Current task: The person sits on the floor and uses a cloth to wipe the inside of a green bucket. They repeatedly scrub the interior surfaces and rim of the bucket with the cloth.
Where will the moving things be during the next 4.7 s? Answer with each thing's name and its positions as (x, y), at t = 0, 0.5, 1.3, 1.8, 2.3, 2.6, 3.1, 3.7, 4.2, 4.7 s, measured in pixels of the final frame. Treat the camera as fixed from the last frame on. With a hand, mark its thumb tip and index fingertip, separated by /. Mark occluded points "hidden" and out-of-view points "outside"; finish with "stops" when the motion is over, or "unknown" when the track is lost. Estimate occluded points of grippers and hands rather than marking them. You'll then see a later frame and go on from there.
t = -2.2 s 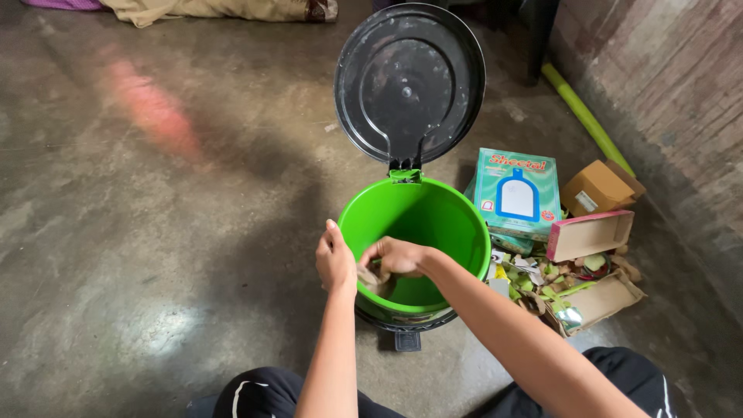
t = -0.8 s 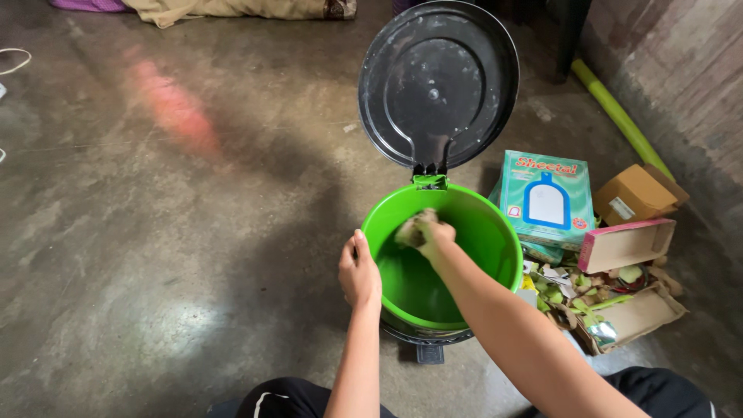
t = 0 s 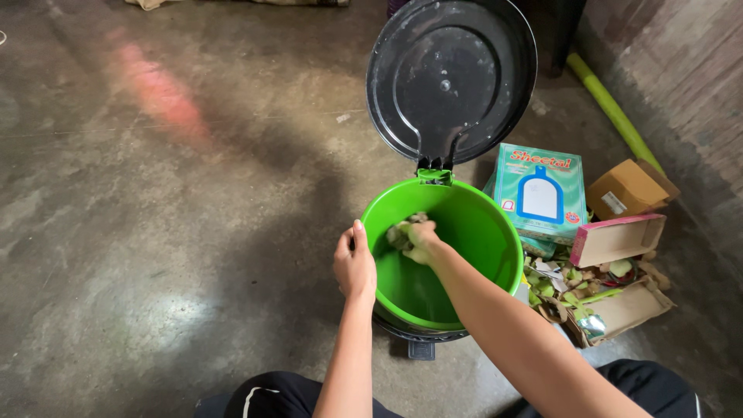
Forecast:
beige cloth: (403, 235) (411, 296) (406, 246) (391, 243) (389, 274) (385, 263) (410, 239) (435, 292) (424, 307) (393, 249)
right hand: (398, 224)/(406, 224) (395, 310)/(380, 297) (395, 249)/(412, 224) (395, 275)/(392, 235) (403, 304)/(382, 298) (408, 295)/(378, 288) (415, 271)/(391, 254) (433, 295)/(421, 283) (409, 314)/(404, 316) (395, 231)/(386, 229)

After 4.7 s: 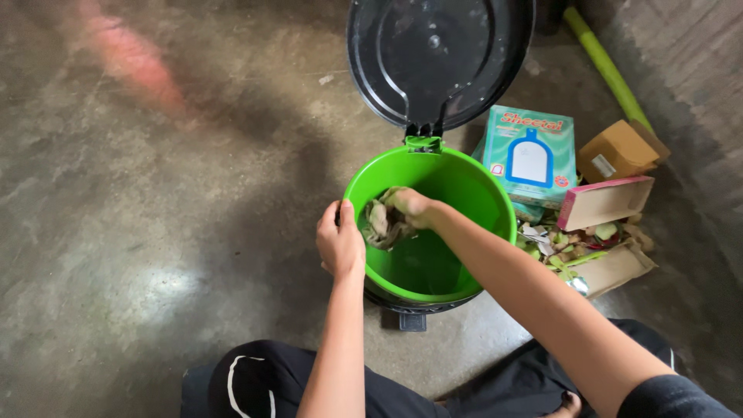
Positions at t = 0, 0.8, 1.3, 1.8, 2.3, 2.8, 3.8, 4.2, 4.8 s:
beige cloth: (383, 223) (385, 244) (406, 282) (420, 236) (405, 279) (430, 245) (406, 278) (429, 278) (504, 217)
right hand: (385, 204)/(376, 203) (391, 267)/(380, 216) (396, 283)/(387, 279) (424, 241)/(416, 233) (392, 285)/(383, 282) (423, 239)/(421, 230) (392, 289)/(388, 284) (413, 289)/(396, 291) (504, 211)/(469, 207)

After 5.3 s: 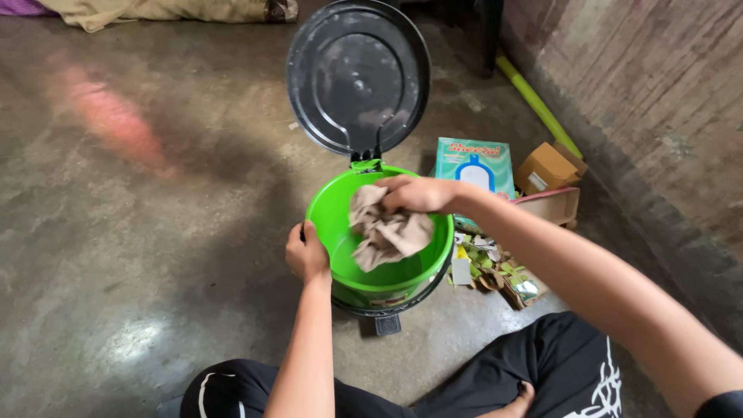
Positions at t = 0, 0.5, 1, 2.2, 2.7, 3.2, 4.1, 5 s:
beige cloth: (387, 229) (327, 254) (390, 280) (398, 298) (451, 238) (411, 232) (405, 210) (379, 269)
left hand: (308, 220)/(304, 222) (309, 222)/(305, 226) (322, 223)/(307, 226) (313, 227)/(305, 224) (321, 223)/(279, 218) (389, 209)/(404, 201) (384, 219)/(362, 205) (365, 253)/(351, 236)
right hand: (389, 212)/(374, 192) (331, 269)/(343, 256) (408, 283)/(396, 262) (408, 296)/(390, 278) (469, 237)/(449, 214) (437, 192)/(430, 191) (409, 212)/(411, 200) (371, 279)/(380, 262)

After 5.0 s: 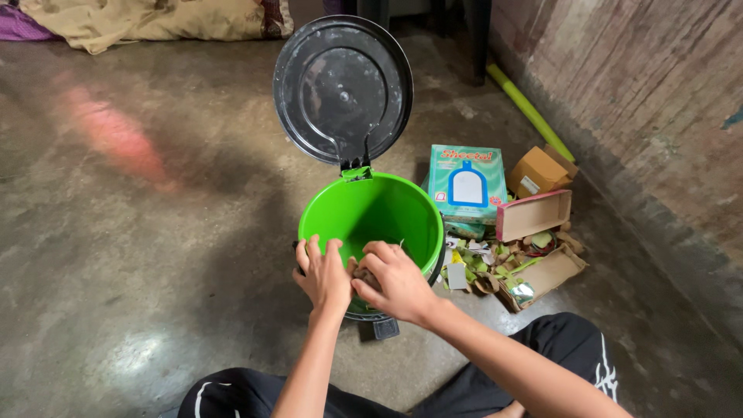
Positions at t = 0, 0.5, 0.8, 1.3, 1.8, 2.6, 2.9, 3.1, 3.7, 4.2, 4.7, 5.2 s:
beige cloth: (365, 276) (388, 275) (420, 241) (385, 270) (385, 287) (410, 198) (382, 187) (384, 184) (436, 230) (380, 278) (384, 279) (402, 267)
left hand: (353, 261)/(338, 245) (338, 273)/(334, 242) (338, 272)/(333, 244) (334, 269)/(331, 244) (325, 272)/(277, 241) (324, 271)/(293, 240) (324, 275)/(294, 244) (321, 275)/(290, 247) (312, 264)/(287, 247) (313, 264)/(291, 247) (313, 265)/(294, 247) (308, 260)/(291, 248)
right hand: (357, 287)/(365, 270) (398, 289)/(390, 272) (429, 250)/(424, 231) (384, 285)/(384, 271) (409, 308)/(392, 289) (425, 207)/(409, 192) (392, 194)/(377, 179) (401, 191)/(381, 176) (455, 250)/(441, 231) (401, 308)/(382, 282) (416, 302)/(392, 283) (422, 287)/(401, 269)

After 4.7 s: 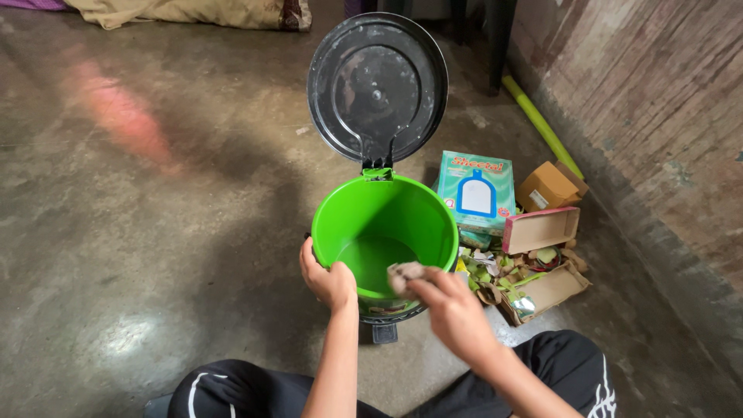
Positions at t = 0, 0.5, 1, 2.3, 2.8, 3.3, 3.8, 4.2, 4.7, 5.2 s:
beige cloth: (404, 278) (422, 266) (316, 261) (330, 191) (308, 238) (326, 198) (344, 184) (356, 177) (317, 215) (313, 235)
left hand: (329, 258)/(310, 239) (324, 253)/(308, 239) (283, 262)/(313, 247) (334, 260)/(311, 242) stops
right hand: (435, 302)/(412, 282) (442, 288)/(422, 269) (347, 284)/(321, 261) (340, 210)/(322, 198) (325, 250)/(308, 247) (336, 205)/(320, 201) (354, 193)/(338, 185) (364, 189)/(352, 175) (329, 225)/(311, 219) (329, 243)/(310, 238)

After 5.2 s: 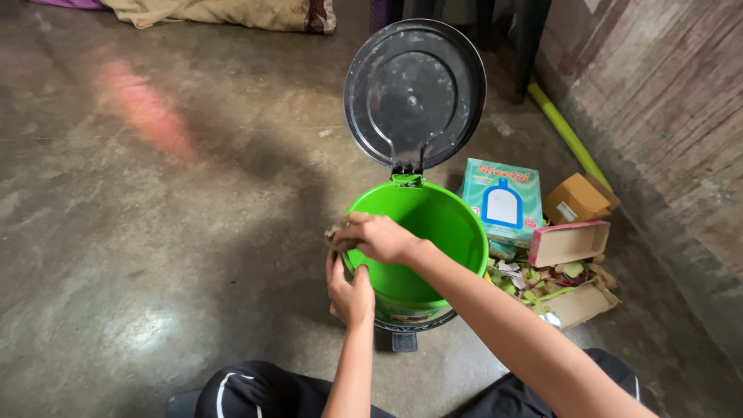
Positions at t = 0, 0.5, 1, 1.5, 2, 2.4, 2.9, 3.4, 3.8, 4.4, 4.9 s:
beige cloth: (339, 238) (363, 191) (380, 186) (345, 222) (346, 251) (397, 288) (397, 272) (370, 281) (385, 289) (408, 311) (380, 289)
left hand: (362, 264)/(340, 245) (361, 266)/(340, 249) (361, 265)/(341, 247) (364, 265)/(341, 250) (327, 279)/(348, 273) (347, 273)/(349, 269) (407, 257)/(391, 266) (412, 261)/(393, 265) (410, 265)/(387, 265) (393, 281)/(410, 278) (355, 225)/(330, 213)
right hand: (355, 247)/(336, 241) (375, 201)/(358, 192) (389, 196)/(373, 187) (361, 235)/(339, 227) (370, 266)/(344, 261) (423, 300)/(397, 297) (421, 288)/(394, 277) (389, 308)/(371, 290) (400, 310)/(386, 297) (410, 315)/(395, 300) (393, 308)/(376, 295)

